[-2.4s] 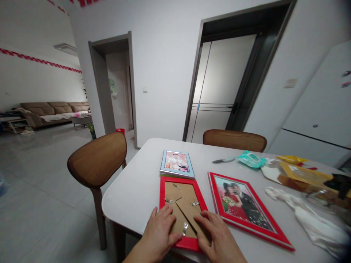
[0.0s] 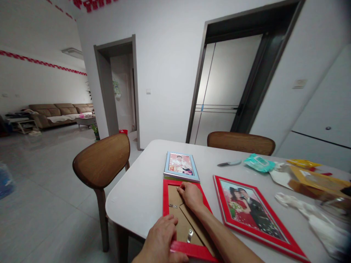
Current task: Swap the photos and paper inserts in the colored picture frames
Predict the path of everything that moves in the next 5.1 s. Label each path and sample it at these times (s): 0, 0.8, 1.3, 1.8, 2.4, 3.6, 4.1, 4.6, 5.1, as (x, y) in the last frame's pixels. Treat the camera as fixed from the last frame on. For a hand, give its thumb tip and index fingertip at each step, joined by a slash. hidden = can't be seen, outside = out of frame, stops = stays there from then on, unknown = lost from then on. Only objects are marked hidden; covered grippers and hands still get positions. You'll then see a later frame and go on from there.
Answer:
red picture frame: (186, 216) (186, 216) (189, 215) (219, 199) (258, 204) (254, 209) stops
brown backing board of red frame: (184, 217) (184, 217) (190, 216) (207, 190) hidden hidden hidden hidden hidden
light blue picture frame: (181, 165) (181, 165) (181, 165) (181, 165) (181, 165) (190, 168) (187, 215) (182, 220) (178, 218)
brown backing board of blue frame: hidden hidden hidden hidden hidden hidden (190, 213) (182, 219) (176, 217)
pink portrait photo with cream paper insert: (181, 164) (181, 164) (181, 164) (181, 164) (181, 164) (188, 167) hidden hidden hidden
left hand: outside/(179, 238) outside/(179, 241) (187, 259)/(186, 240) unknown
right hand: (180, 187)/(181, 191) (194, 246)/(185, 245) (218, 221)/(212, 209) (215, 215)/(204, 215) (273, 203)/(272, 211) (206, 168)/(206, 167) (177, 237)/(167, 217) (159, 244)/(150, 233) (197, 211)/(191, 208)

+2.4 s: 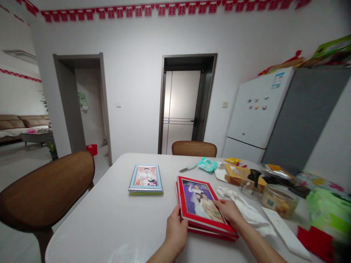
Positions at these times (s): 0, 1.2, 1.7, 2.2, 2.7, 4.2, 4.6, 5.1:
light blue picture frame: (146, 177) (149, 181) (134, 233) (136, 241) (132, 240) stops
brown backing board of blue frame: hidden hidden (135, 230) (136, 239) (131, 239) (131, 239) (131, 239) (133, 236)
left hand: (186, 220)/(188, 205) (145, 199)/(144, 189) (122, 222)/(128, 203) (115, 244)/(116, 218) (117, 249)/(116, 221) (116, 250)/(116, 222) (117, 248)/(117, 222) (119, 247)/(118, 223)
right hand: (213, 199)/(212, 206) (162, 179)/(163, 178) outside/(117, 242) outside (157, 225)/(152, 223) (136, 210)/(134, 207) outside (145, 243)/(141, 231)

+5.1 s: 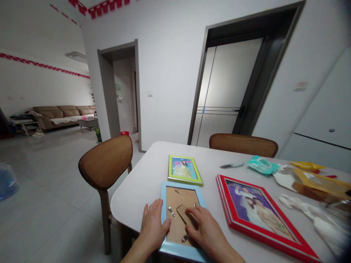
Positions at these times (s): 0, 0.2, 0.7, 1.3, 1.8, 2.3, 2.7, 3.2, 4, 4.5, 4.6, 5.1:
light blue picture frame: (184, 218) (184, 218) (184, 218) (194, 219) (192, 218) (189, 219) (185, 217) stops
brown backing board of blue frame: (183, 216) (185, 214) (144, 203) (137, 204) stops
pink portrait photo with cream paper insert: hidden hidden (187, 217) (192, 215) (165, 201) (160, 210) (157, 200) (190, 209) (192, 216) stops
left hand: (166, 220)/(162, 200) (170, 216)/(166, 203) (134, 197)/(133, 203) (151, 204)/(149, 191) (157, 206)/(156, 191) (146, 222)/(144, 209) (158, 229)/(164, 204) (174, 213)/(168, 196) (181, 255)/(179, 224) (179, 258)/(176, 221) (180, 258)/(178, 223) (181, 259)/(180, 226)
right hand: (191, 225)/(186, 213) (193, 220)/(187, 212) (204, 212)/(205, 202) (209, 208)/(211, 195) (211, 213)/(212, 199) (207, 214)/(205, 204) (170, 199)/(174, 183) (203, 201)/(200, 190) (202, 202)/(198, 195) (199, 200)/(197, 193) (199, 201)/(196, 193) (201, 201)/(198, 196)

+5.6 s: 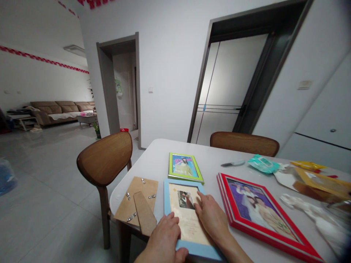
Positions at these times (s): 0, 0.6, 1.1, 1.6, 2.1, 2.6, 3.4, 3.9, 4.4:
brown backing board of blue frame: (138, 202) (135, 202) (190, 214) (189, 212) (184, 212) (184, 212) (184, 212) (184, 212) (183, 215)
left hand: (185, 257)/(185, 240) (120, 221)/(127, 207) (182, 239)/(184, 228) (188, 261)/(186, 240) (178, 252)/(180, 238) (177, 254)/(179, 240) (176, 254)/(178, 236) (174, 257)/(177, 239) (183, 262)/(179, 233)
right hand: (199, 202)/(198, 193) (139, 223)/(141, 209) (209, 233)/(198, 220) (202, 237)/(192, 227) (197, 237)/(187, 223) (203, 208)/(198, 209) (171, 205)/(170, 212) (179, 189)/(177, 191) (182, 184)/(183, 188)

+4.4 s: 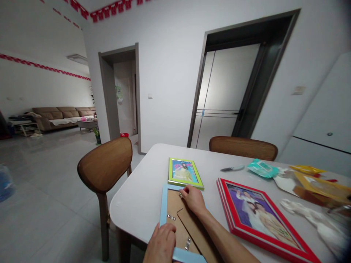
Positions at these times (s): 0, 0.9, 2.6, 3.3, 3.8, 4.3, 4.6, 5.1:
light blue picture frame: (185, 221) (276, 205) (259, 211) stops
pink portrait photo with cream paper insert: hidden (267, 201) (256, 210) stops
lime green picture frame: (184, 172) (184, 172) (184, 205) (176, 209) stops
left hand: outside/(180, 241) (250, 213)/(238, 199) (184, 240)/(182, 228) (162, 237)/(152, 211) (165, 248)/(154, 218) (168, 245)/(163, 231) (168, 251)/(164, 232) (169, 253)/(164, 233)
right hand: (182, 189)/(183, 193) (278, 202)/(277, 193) (210, 206)/(203, 197) (184, 227)/(176, 217) (179, 230)/(175, 221) (172, 225)/(172, 229) (197, 223)/(192, 217) (193, 210)/(189, 208)

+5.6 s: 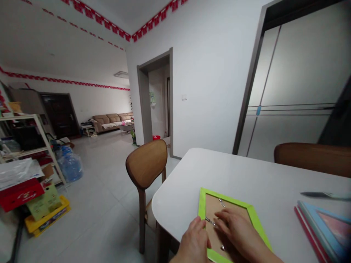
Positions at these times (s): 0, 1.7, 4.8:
brown backing board of green frame: (228, 226) (228, 226) (214, 223)
left hand: outside/(216, 248) (215, 254)/(213, 252) (195, 211)/(197, 213)

